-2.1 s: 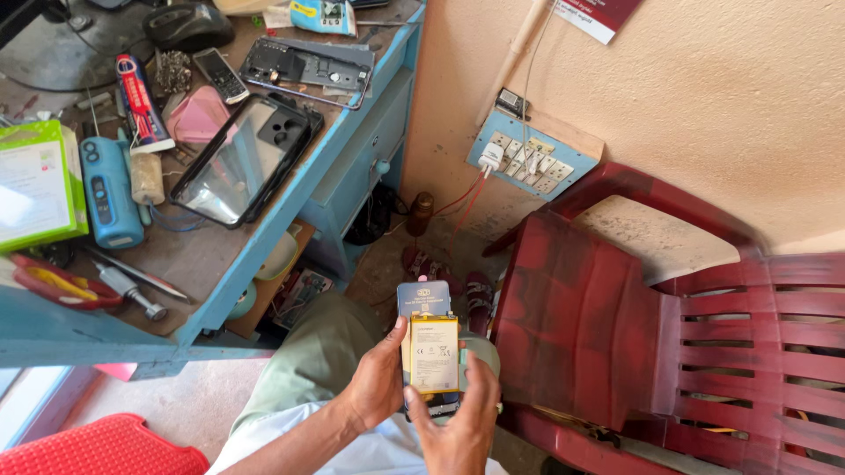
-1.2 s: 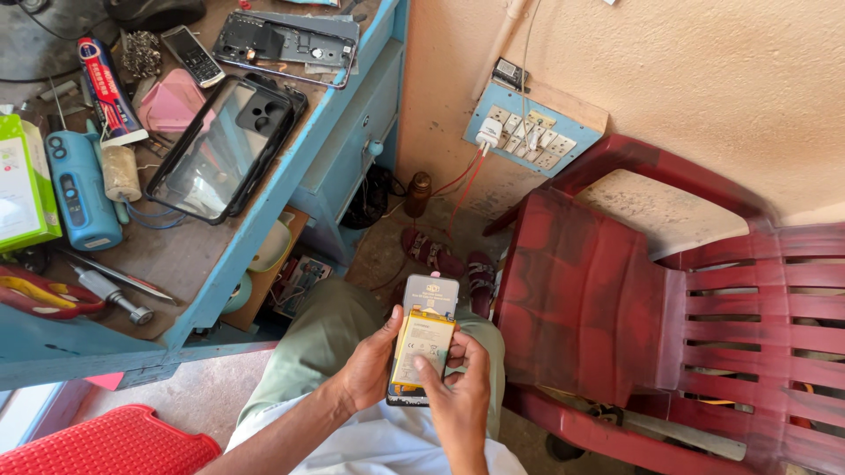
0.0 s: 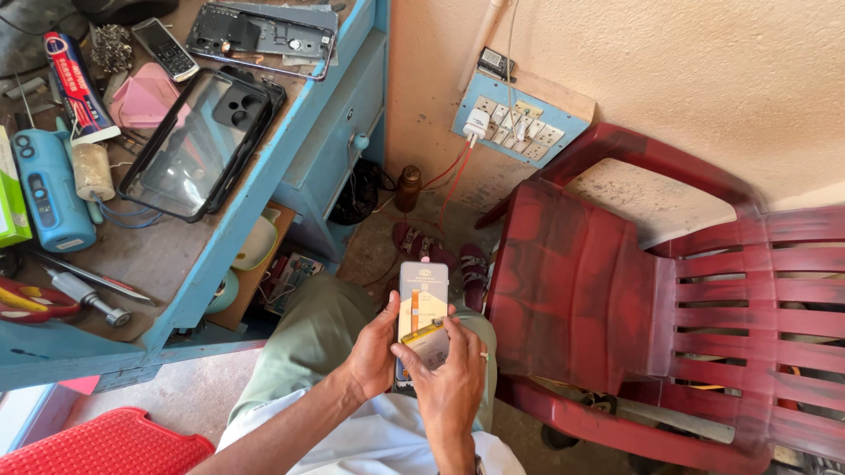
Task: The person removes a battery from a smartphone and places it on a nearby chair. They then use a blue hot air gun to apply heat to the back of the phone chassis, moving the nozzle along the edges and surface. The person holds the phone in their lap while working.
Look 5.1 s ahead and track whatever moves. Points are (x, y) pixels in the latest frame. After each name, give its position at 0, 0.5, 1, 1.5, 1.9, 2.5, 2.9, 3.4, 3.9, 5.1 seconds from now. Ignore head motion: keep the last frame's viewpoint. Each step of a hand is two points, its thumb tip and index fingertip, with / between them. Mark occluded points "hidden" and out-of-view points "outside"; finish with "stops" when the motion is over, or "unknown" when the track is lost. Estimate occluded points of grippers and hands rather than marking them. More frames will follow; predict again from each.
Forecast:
yellow-edged phone battery: (426, 344) (460, 364) (566, 308) (563, 326) stops
blue phone screen with orange flex cable: (422, 303) (421, 290) (449, 271) (458, 273) (467, 271) (453, 267) (447, 284) (445, 292) (462, 296) hidden
silver and black phone chassis: (414, 364) (417, 349) (435, 323) (445, 319) (454, 317) (440, 326) (431, 332) (424, 338) (432, 285) (445, 279)
left hand: (390, 291)/(443, 301) (392, 254)/(443, 261) (433, 238)/(475, 246) (442, 238)/(484, 250) (450, 238)/(490, 253) (431, 240)/(479, 252) (426, 253)/(469, 267) (427, 257)/(472, 276) (423, 253)/(461, 269) (440, 275)/(467, 273)
right hand: (395, 347)/(446, 319) (477, 337)/(476, 325) (590, 299)/(590, 289) (575, 314)/(587, 302) (518, 286)/(525, 275) (425, 302)/(486, 275) (482, 279)/(510, 261) (483, 265)/(492, 247) (508, 265)/(510, 260) unknown

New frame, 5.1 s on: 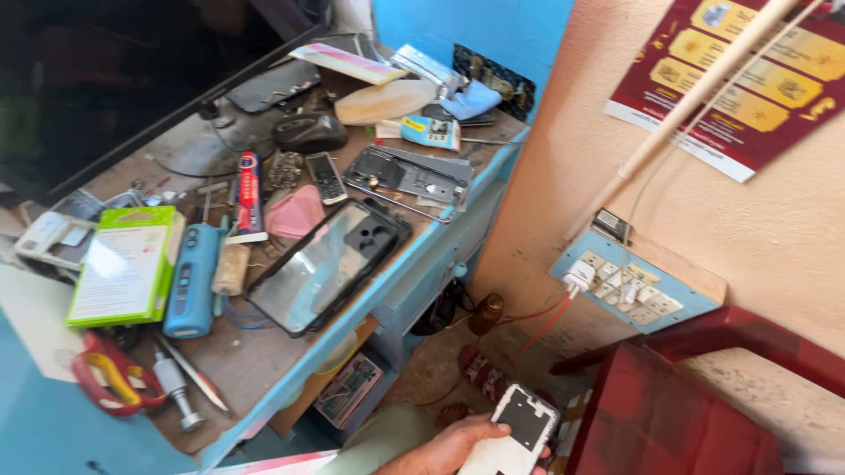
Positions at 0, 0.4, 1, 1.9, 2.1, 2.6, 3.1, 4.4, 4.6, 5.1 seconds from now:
silver and black phone chassis: (508, 438) (530, 435) (515, 431) (492, 426) (490, 450) (484, 457) (490, 454) hidden hidden hidden
metal utility knife with red slider: (193, 373) (193, 373) (193, 373) (355, 423) outside outside outside (284, 335) stops
left hand: (505, 432)/(534, 439) (520, 424)/(533, 431) (521, 413)/(501, 399) (475, 424)/(485, 409) (482, 416)/(506, 427) (477, 412)/(508, 436) (475, 411)/(512, 438) (286, 304)/(318, 293) (279, 304)/(309, 294) (264, 312)/(293, 302)

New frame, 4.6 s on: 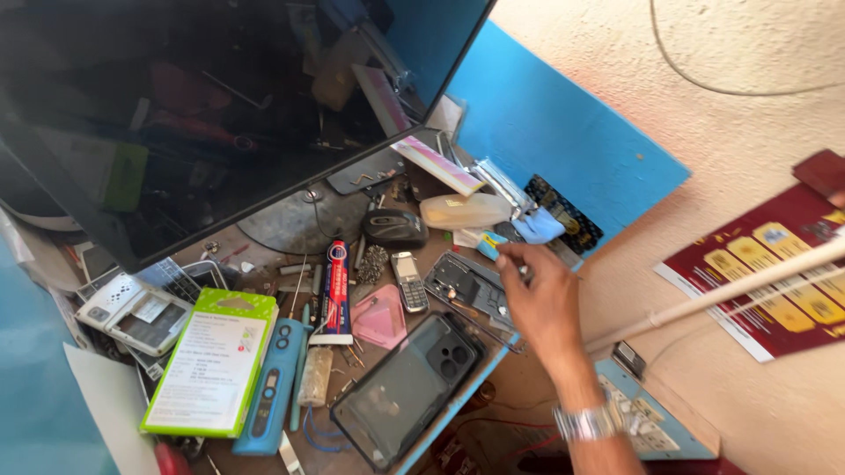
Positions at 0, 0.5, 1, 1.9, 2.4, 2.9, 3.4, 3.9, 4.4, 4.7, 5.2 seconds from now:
blue handheld tool with metal tip: (271, 387) (271, 387) (252, 395) outside outside outside outside outside outside stops
left hand: (281, 376)/(312, 362) (264, 386)/(294, 370) (223, 433)/(281, 373) outside outside outside outside outside outside stops
right hand: (503, 261)/(501, 247) (376, 305)/(376, 298) (213, 454)/(273, 374) outside/(356, 461) outside outside outside outside outside outside outside

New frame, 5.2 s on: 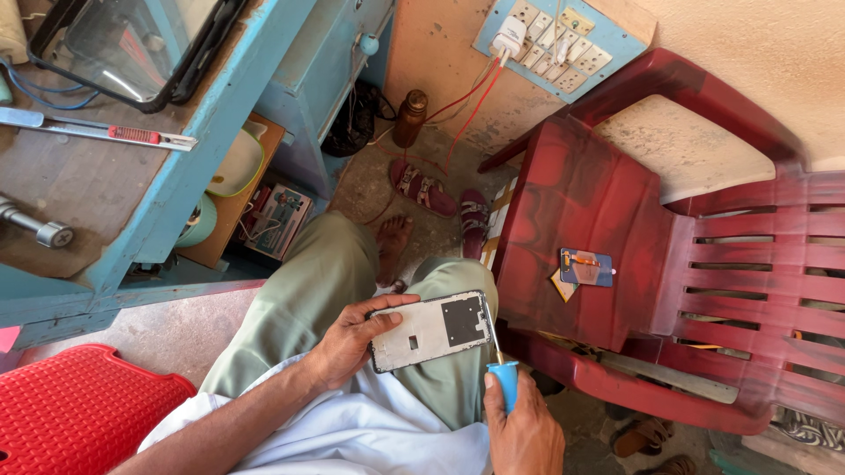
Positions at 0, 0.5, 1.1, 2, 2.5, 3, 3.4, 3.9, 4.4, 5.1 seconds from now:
silver and black phone chassis: (429, 331) (430, 331) (430, 329) (431, 330) (430, 330) (432, 330) (430, 330) (434, 340) (448, 343) (468, 353)
blue handheld tool with metal tip: (503, 387) (498, 387) (497, 385) (498, 386) (497, 385) (496, 387) (496, 385) (508, 401) (488, 428) (486, 433)
left hand: (397, 317)/(418, 302) (399, 316)/(419, 302) (399, 316)/(419, 302) (400, 316)/(419, 302) (400, 315)/(420, 301) (400, 316)/(420, 302) (400, 316)/(420, 302) (406, 323)/(424, 309) (416, 332)/(421, 306) (436, 385)/(461, 362)
right hand: (490, 380)/(516, 367) (484, 379)/(512, 367) (484, 377)/(512, 366) (485, 379)/(512, 366) (484, 379)/(512, 366) (483, 379)/(507, 369) (483, 378)/(507, 369) (498, 392)/(510, 380) (491, 410)/(477, 405) (481, 437)/(487, 409)

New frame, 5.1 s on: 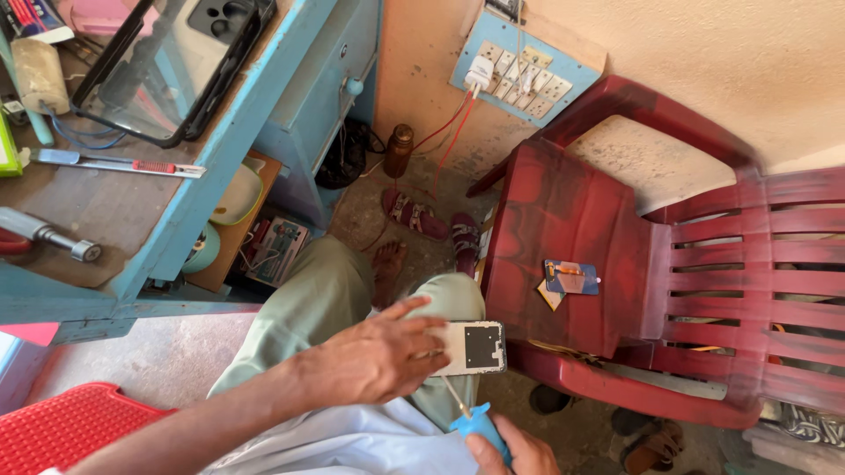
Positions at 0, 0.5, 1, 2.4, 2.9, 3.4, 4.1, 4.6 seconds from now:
silver and black phone chassis: (459, 348) (459, 348) (459, 348) (437, 335) (451, 335) stops
blue handheld tool with metal tip: (483, 437) (488, 469) (552, 457) (506, 412) (505, 408) (503, 403) stops
left hand: (426, 380)/(447, 357) (378, 437)/(379, 426) (280, 382)/(271, 370) (400, 342)/(405, 352) stops
right hand: (478, 440)/(484, 414) outside/(499, 465) (553, 465)/(538, 453) (493, 407)/(515, 397) (493, 403)/(519, 394) (492, 397)/(514, 389) stops

